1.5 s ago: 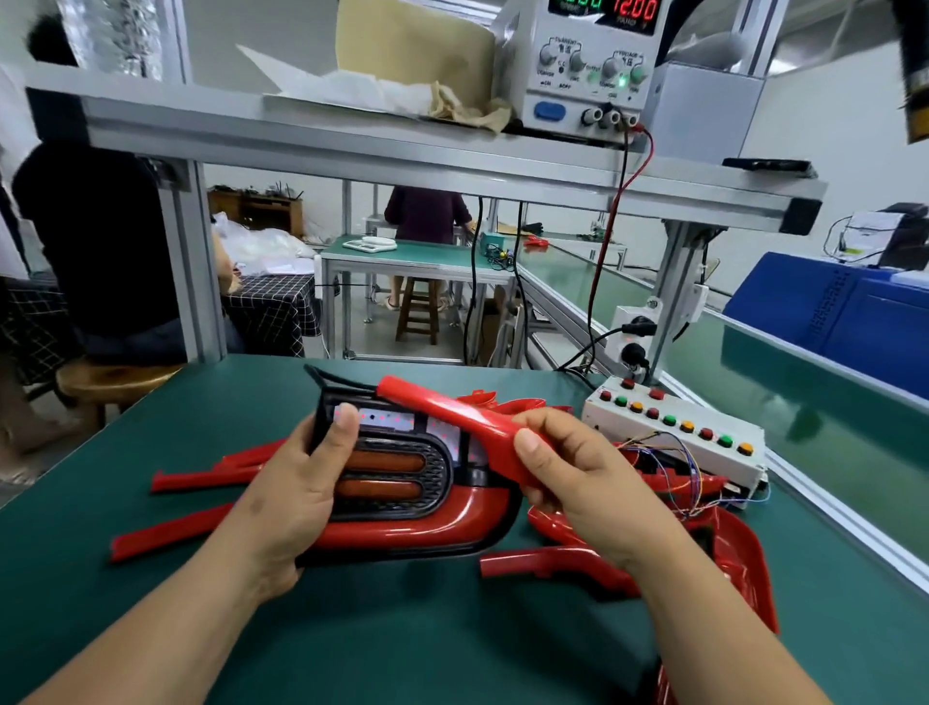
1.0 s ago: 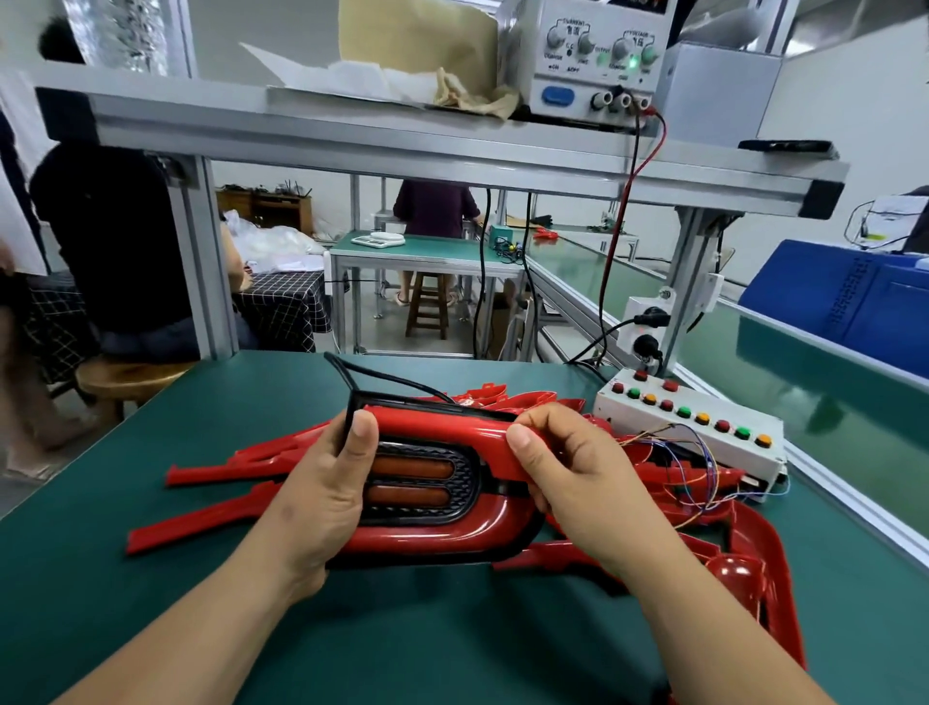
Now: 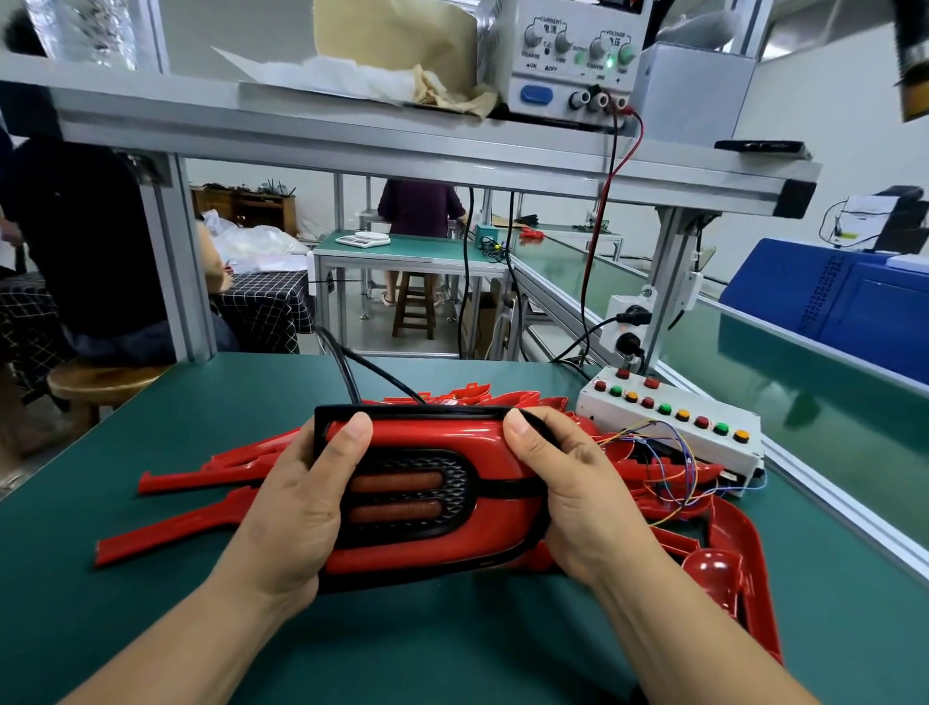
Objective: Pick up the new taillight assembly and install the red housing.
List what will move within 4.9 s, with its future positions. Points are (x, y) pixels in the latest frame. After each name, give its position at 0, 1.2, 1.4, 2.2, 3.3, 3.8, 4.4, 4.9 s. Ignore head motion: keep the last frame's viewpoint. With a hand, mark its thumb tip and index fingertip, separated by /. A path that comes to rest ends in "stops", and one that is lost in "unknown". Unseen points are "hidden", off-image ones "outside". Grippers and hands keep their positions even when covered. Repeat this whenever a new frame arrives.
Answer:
red and black taillight assembly: (431, 497) (426, 492) (420, 485) (423, 532) (411, 563) (420, 577) stops
curved red housing piece: (443, 439) (439, 427) (437, 421) (450, 446) (435, 501) (456, 519) stops
black cord with white plug: hidden hidden hidden hidden hidden (467, 432) (515, 327) (507, 353)
white connector with colored wires: hidden hidden hidden hidden (565, 461) (561, 458) (557, 456) (558, 405)
left hand: (369, 421)/(400, 417) (365, 404)/(405, 425) (357, 387)/(317, 356) (482, 481)/(455, 403) (422, 446)/(469, 457) (456, 410)/(473, 417) (526, 346)/(512, 327) (522, 364)/(521, 360)
right hand: (498, 419)/(486, 420) (499, 433)/(472, 429) (505, 426)/(470, 425) (478, 445)/(467, 432) (510, 489)/(504, 518) (556, 463)/(532, 430) (566, 442)/(565, 442) (570, 394)/(576, 406)

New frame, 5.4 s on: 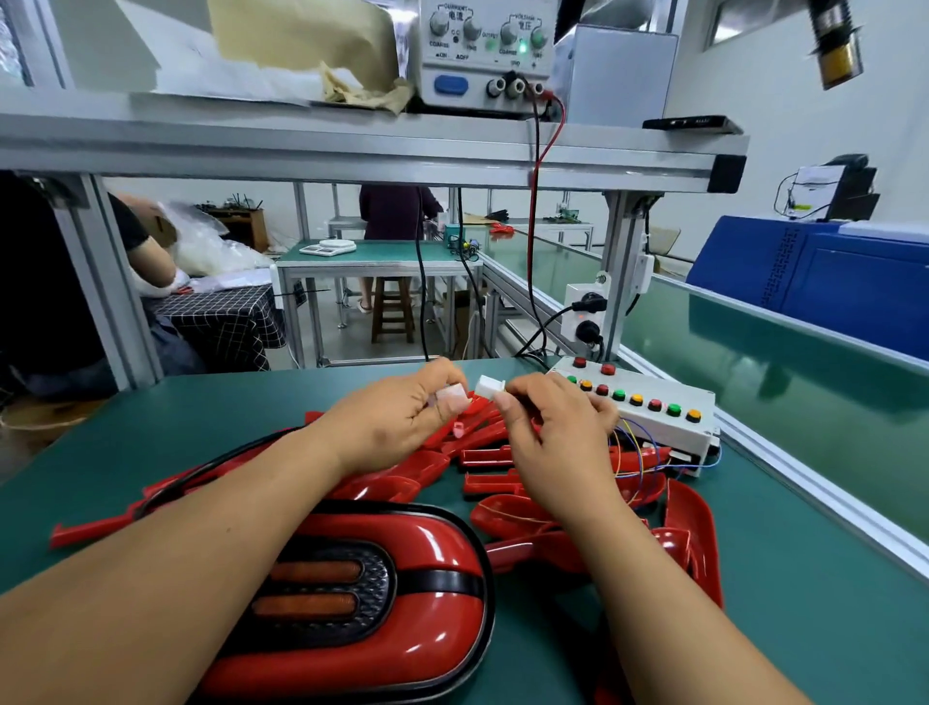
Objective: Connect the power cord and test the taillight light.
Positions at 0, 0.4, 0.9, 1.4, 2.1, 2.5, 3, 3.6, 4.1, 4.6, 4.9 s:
red and black taillight assembly: (356, 599) (356, 599) (356, 599) (356, 599) (356, 599) (356, 599) (365, 551) (356, 535) stops
curved red housing piece: (395, 533) (395, 533) (395, 533) (395, 533) (395, 533) (395, 533) (385, 493) (368, 479) stops
black cord with white plug: (451, 395) (448, 405) (453, 411) (448, 413) (456, 422) (474, 436) (465, 437) stops
white connector with colored wires: (489, 388) (489, 390) (480, 414) (477, 414) (476, 422) (492, 438) (481, 441) stops
left hand: (469, 395)/(463, 396) (466, 418)/(475, 402) (469, 428)/(482, 400) (450, 424)/(460, 405) (459, 428)/(473, 410) (340, 452)/(332, 355) (329, 696)/(287, 431) (328, 644)/(276, 416) stops
right hand: (499, 388)/(497, 398) (500, 392)/(497, 402) (488, 407)/(486, 421) (485, 413)/(481, 417) (491, 418)/(484, 425) (501, 423)/(493, 409) (501, 408)/(535, 401) (481, 393)/(547, 371) (477, 404)/(519, 377) (485, 393)/(527, 371) (488, 400)/(527, 376)

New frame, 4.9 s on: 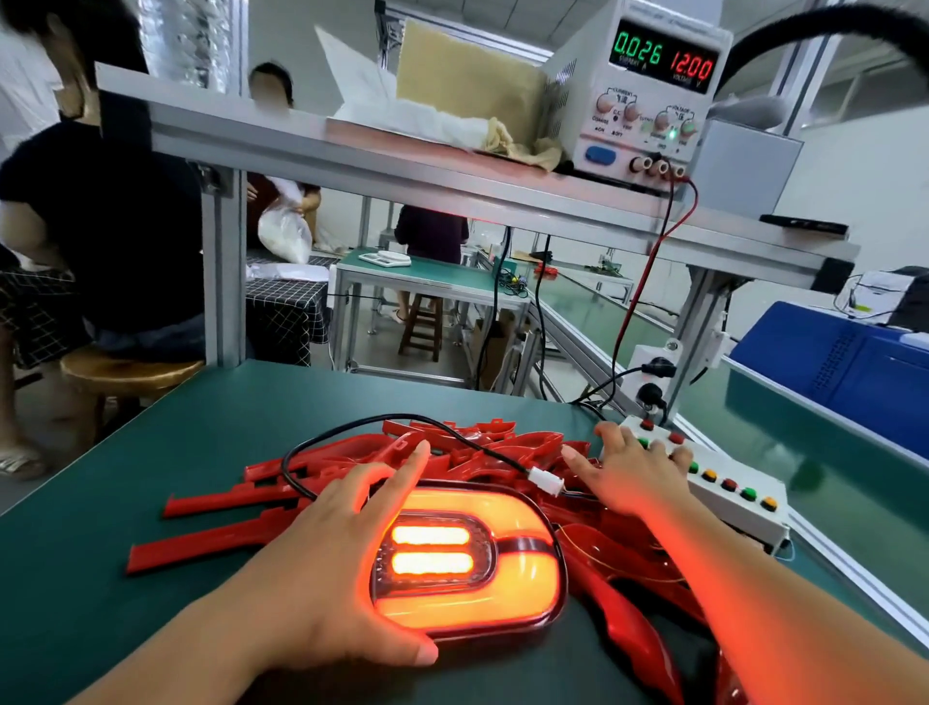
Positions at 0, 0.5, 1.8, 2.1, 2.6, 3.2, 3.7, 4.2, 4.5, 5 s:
right hand: (564, 446)/(598, 429) (560, 445)/(598, 437) (653, 480)/(724, 496) (605, 462)/(655, 431) (571, 458)/(628, 439) (573, 459)/(610, 457) (566, 460)/(610, 454) stops

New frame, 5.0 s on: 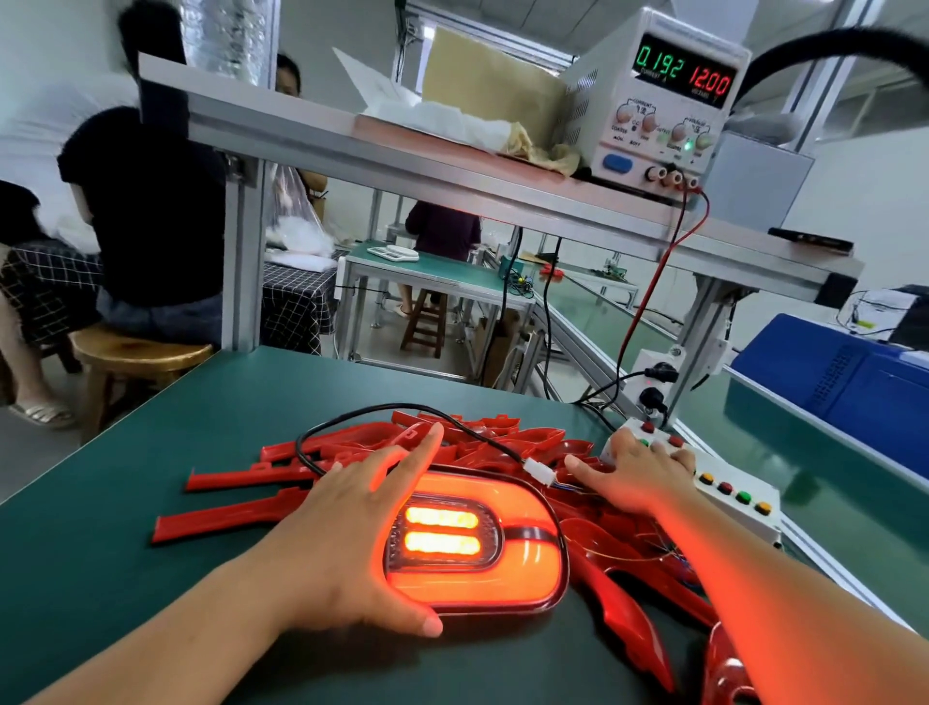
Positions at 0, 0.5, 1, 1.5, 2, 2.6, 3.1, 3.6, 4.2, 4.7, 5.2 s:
red and black taillight assembly: (462, 539) (459, 540) (472, 546) (472, 546) (472, 546) (472, 546) (488, 564) (470, 555) (521, 424) (506, 434) (656, 389)
curved red housing piece: (480, 491) (478, 497) (532, 515) (532, 515) (532, 515) (532, 515) (491, 503) (458, 494) (518, 414) (469, 440) (640, 389)
black cord with white plug: (537, 470) (537, 470) (544, 437) (557, 450) (578, 448) (567, 414) (483, 600) hidden hidden (535, 610) (648, 624)
white connector with colored wires: (550, 477) (550, 477) (558, 442) (575, 452) (594, 453) (595, 419) hidden hidden hidden hidden hidden
left hand: (446, 638)/(436, 422) (449, 637)/(438, 431) (462, 469)/(452, 380) (544, 437)/(544, 438) (421, 384)/(441, 338) (551, 440)/(573, 382) (537, 525)/(513, 505) (315, 452)/(340, 433) (412, 450)/(435, 430) (392, 464)/(422, 447) (509, 342)/(558, 354)
right hand: (565, 457)/(608, 458) (557, 435)/(581, 445) (546, 440)/(558, 440) (553, 449)/(561, 435) (574, 444)/(585, 449) (580, 418)/(574, 406) (458, 507)/(461, 467) (452, 528)/(460, 473) (541, 388)/(488, 410) (519, 397)/(485, 398) (642, 354)/(620, 353)

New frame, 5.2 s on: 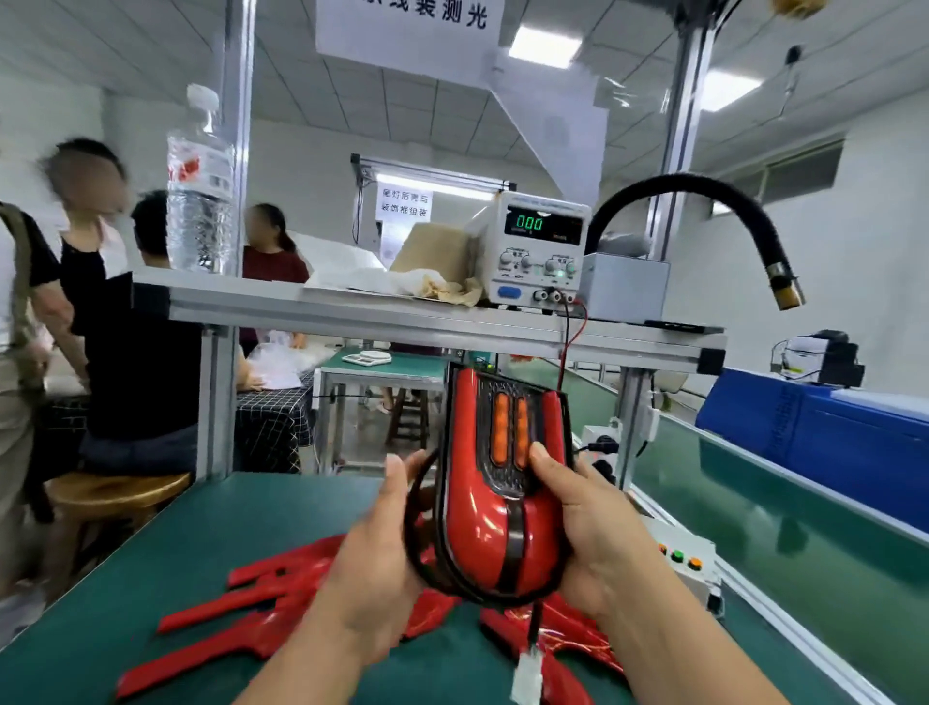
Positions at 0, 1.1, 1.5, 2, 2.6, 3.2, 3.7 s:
red and black taillight assembly: (502, 484) (914, 510) (838, 453) (810, 481) outside hidden hidden
curved red housing piece: (466, 491) (906, 479) (842, 435) (799, 462) outside hidden hidden
black cord with white plug: (527, 677) (902, 605) (834, 564) (821, 573) outside hidden hidden
left hand: (405, 459)/(460, 458) (849, 483)/(859, 505) (814, 463)/(789, 437) (755, 498)/(774, 502) (897, 488)/(924, 487) unknown
right hand: (513, 452)/(508, 450) (927, 503)/(914, 504) (842, 501)/(822, 478) (829, 494)/(822, 482) outside unknown

